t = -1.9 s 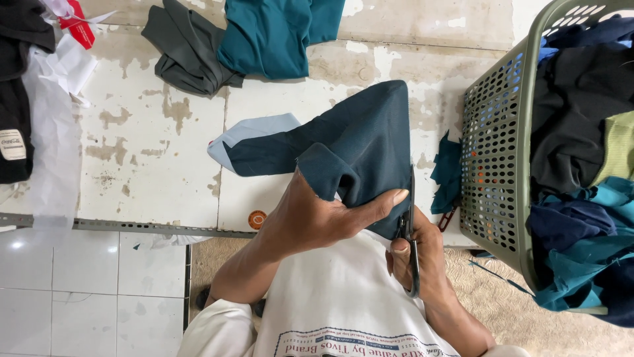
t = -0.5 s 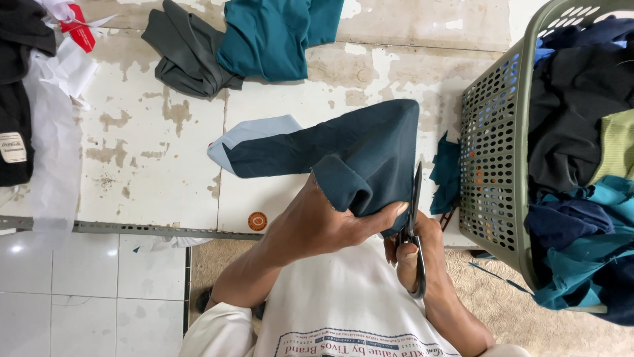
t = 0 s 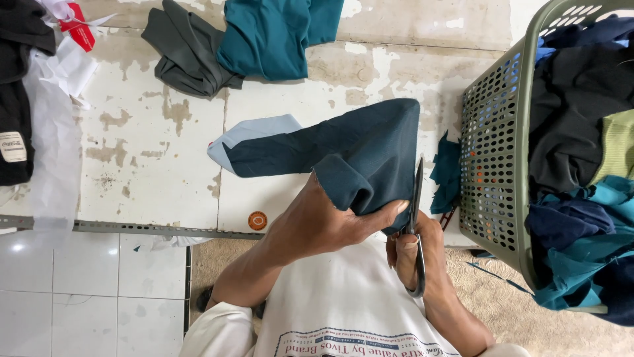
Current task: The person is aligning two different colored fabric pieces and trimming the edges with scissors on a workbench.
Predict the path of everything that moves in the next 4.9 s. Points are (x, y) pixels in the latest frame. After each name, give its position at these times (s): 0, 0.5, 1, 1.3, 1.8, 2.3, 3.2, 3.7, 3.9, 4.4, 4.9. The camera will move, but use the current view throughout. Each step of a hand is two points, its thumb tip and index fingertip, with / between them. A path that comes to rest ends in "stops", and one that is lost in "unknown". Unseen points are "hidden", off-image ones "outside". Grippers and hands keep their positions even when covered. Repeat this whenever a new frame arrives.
black-handled scissors: (414, 224) (413, 222) (413, 221) (413, 225) (488, 193) (473, 177) (483, 165) (492, 165) (484, 166) (480, 168) (407, 213)
layered dark teal and light blue fabric strips: (352, 154) (353, 152) (354, 151) (349, 151) (351, 157) (337, 160) (334, 161) (333, 157) (332, 156) (334, 155) (332, 149)
left hand: (401, 208)/(364, 197) (403, 207)/(380, 181) (405, 207)/(377, 182) (404, 208)/(382, 176) (401, 211)/(381, 156) (387, 207)/(381, 181) (392, 194)/(382, 163) (386, 189)/(372, 161) (386, 188)/(371, 163) (391, 190)/(373, 163) (379, 189)/(364, 166)
right hand: (406, 240)/(394, 241) (404, 240)/(391, 240) (400, 235)/(389, 238) (404, 250)/(395, 234) (428, 200)/(445, 208) (400, 176)/(428, 186) (402, 170)/(431, 177) (410, 165)/(440, 174) (411, 174)/(437, 179) (404, 172)/(432, 178) (393, 235)/(387, 216)

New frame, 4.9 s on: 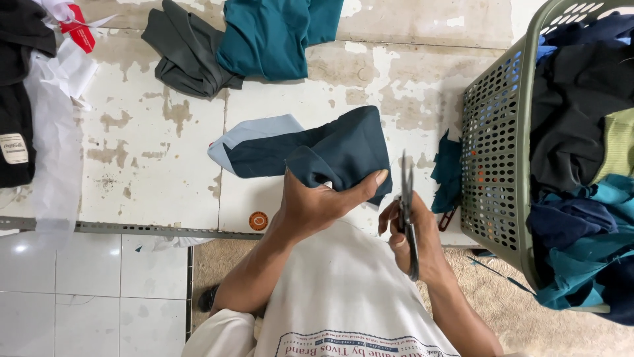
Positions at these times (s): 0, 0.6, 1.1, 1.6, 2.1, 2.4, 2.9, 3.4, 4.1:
black-handled scissors: (407, 213) (402, 220) (402, 218) (401, 215) (402, 212) (403, 212) (410, 210) (473, 183) (487, 160)
layered dark teal and light blue fabric strips: (332, 150) (338, 152) (338, 152) (339, 150) (339, 148) (340, 149) (336, 151) (344, 170) (340, 167)
left hand: (379, 190)/(364, 167) (390, 191)/(375, 164) (392, 191)/(377, 164) (391, 185)/(375, 165) (389, 188)/(378, 167) (393, 193)/(379, 177) (389, 188)/(376, 170) (413, 220)/(403, 177) (390, 219)/(385, 183)
right hand: (393, 235)/(387, 217) (396, 234)/(383, 230) (392, 229)/(384, 233) (387, 229)/(384, 234) (387, 230)/(383, 234) (389, 229)/(384, 233) (409, 232)/(387, 223) (410, 191)/(429, 198) (408, 166)/(438, 173)

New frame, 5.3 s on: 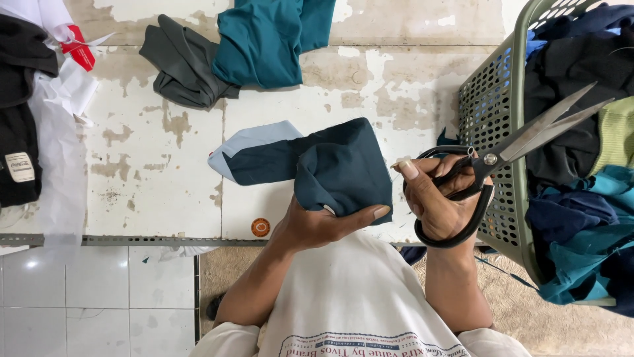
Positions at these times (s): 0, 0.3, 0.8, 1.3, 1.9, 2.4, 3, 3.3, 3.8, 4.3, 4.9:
black-handled scissors: (488, 161) (458, 163) (476, 166) (404, 219) (400, 220) (400, 216) (399, 213) (427, 197) (435, 184) (428, 198) (472, 184)
left hand: (384, 207)/(376, 176) (382, 205)/(373, 181) (381, 199)/(372, 188) (365, 192)/(363, 182) (384, 193)/(381, 189) (378, 192)/(374, 190) (382, 190)/(378, 188) (382, 204)/(381, 190) (354, 203)/(361, 177) (369, 183)/(366, 166) (382, 190)/(366, 165)
right hand: (411, 163)/(438, 170) (395, 184)/(420, 184) (402, 173)/(431, 177) (397, 248)/(389, 231) (397, 236)/(382, 228) (393, 234)/(384, 232) (388, 233)/(385, 236) (425, 213)/(398, 208) (382, 196)/(410, 197) (380, 210)/(404, 208) (397, 187)/(430, 191)

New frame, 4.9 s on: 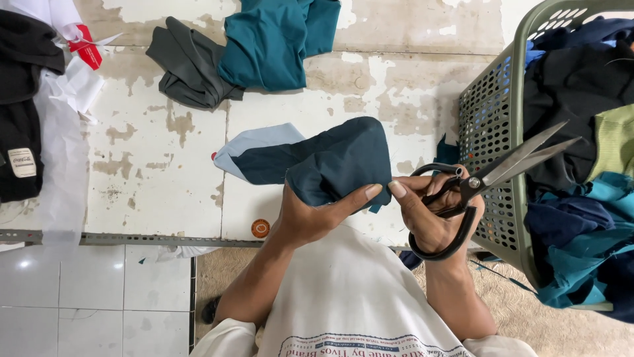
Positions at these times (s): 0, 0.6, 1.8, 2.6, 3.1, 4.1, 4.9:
black-handled scissors: (473, 184) (469, 170) (467, 162) (478, 159) (435, 185) (399, 224) (403, 212)
layered dark teal and light blue fabric strips: (334, 161) (335, 157) (333, 152) (331, 148) stops
left hand: (385, 188)/(369, 164) (381, 183)/(372, 164) (379, 177)/(362, 146) (374, 174)/(364, 152) (373, 176)/(360, 150) (326, 150)/(322, 136) (372, 183)/(362, 152)
right hand: (399, 186)/(431, 190) (397, 182)/(426, 185) (397, 172)/(427, 176) (404, 165)/(434, 171) (429, 198)/(410, 196) (386, 240)/(387, 242) (401, 234)/(381, 225)

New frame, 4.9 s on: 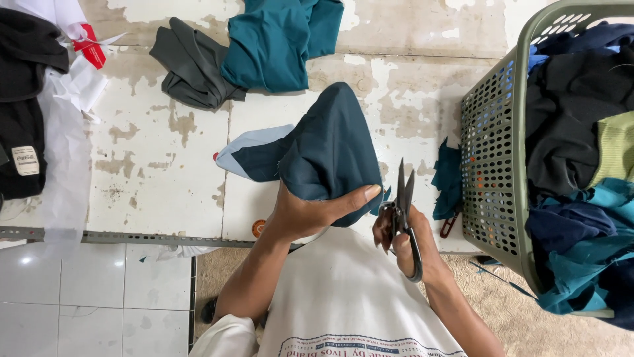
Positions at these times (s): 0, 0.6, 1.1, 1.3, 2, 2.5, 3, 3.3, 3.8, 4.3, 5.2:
black-handled scissors: (402, 216) (444, 167) (397, 160) (393, 153) (373, 147) (399, 164) (400, 195) stops
layered dark teal and light blue fabric strips: (329, 149) (336, 173) (346, 160) (337, 163) (339, 178) (314, 163) (334, 166) (341, 183) (333, 156) (339, 152) (325, 158)
left hand: (372, 187)/(362, 155) (386, 227)/(378, 178) (277, 136)/(309, 127) (320, 154)/(316, 142) (345, 169)/(338, 174) (318, 142)/(322, 146) (332, 145)/(339, 150) (337, 156)/(345, 162) (283, 169)/(294, 177) (249, 170)/(256, 171) (254, 143)/(253, 130)
right hand: (401, 237)/(381, 227) (379, 173)/(413, 175) (376, 184)/(394, 178) (372, 183)/(387, 179) (379, 195)/(391, 172) (400, 168)/(411, 173) (375, 174)/(374, 177) (399, 168)/(345, 161) (414, 134)/(388, 119) (444, 122)/(417, 108) (394, 197)/(396, 199)

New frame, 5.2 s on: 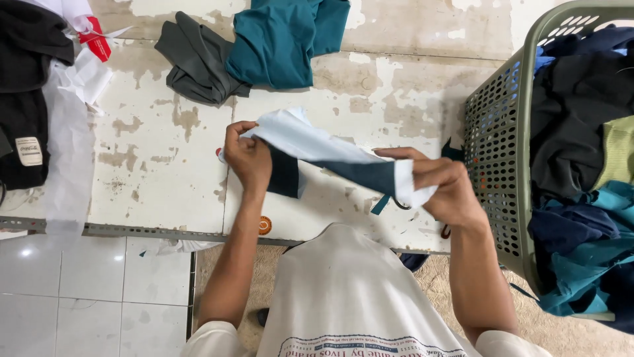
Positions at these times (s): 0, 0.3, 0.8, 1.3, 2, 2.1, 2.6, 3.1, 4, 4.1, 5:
layered dark teal and light blue fabric strips: (327, 157) (341, 171) (343, 145) (328, 140) (350, 143) (353, 147) (373, 146) (371, 141) (341, 133) (347, 132) (368, 122)
left hand: (256, 141)/(255, 128) (290, 137)/(343, 145) (322, 145)/(314, 101) (354, 160)/(342, 107) (305, 145)/(294, 110) (290, 140)/(283, 110) (253, 131)/(258, 110) (266, 132)/(252, 105) (360, 166)/(350, 126) (331, 152)/(323, 117) (266, 145)/(245, 98)
right hand: (396, 196)/(399, 198) (380, 209)/(373, 222) (429, 202)/(428, 203) (385, 179)/(380, 141) (423, 136)/(416, 149) (431, 140)/(424, 152) (495, 141)/(503, 142) (498, 133)/(498, 148) (398, 145)/(359, 129) (412, 147)/(390, 126) (479, 119)/(482, 105)

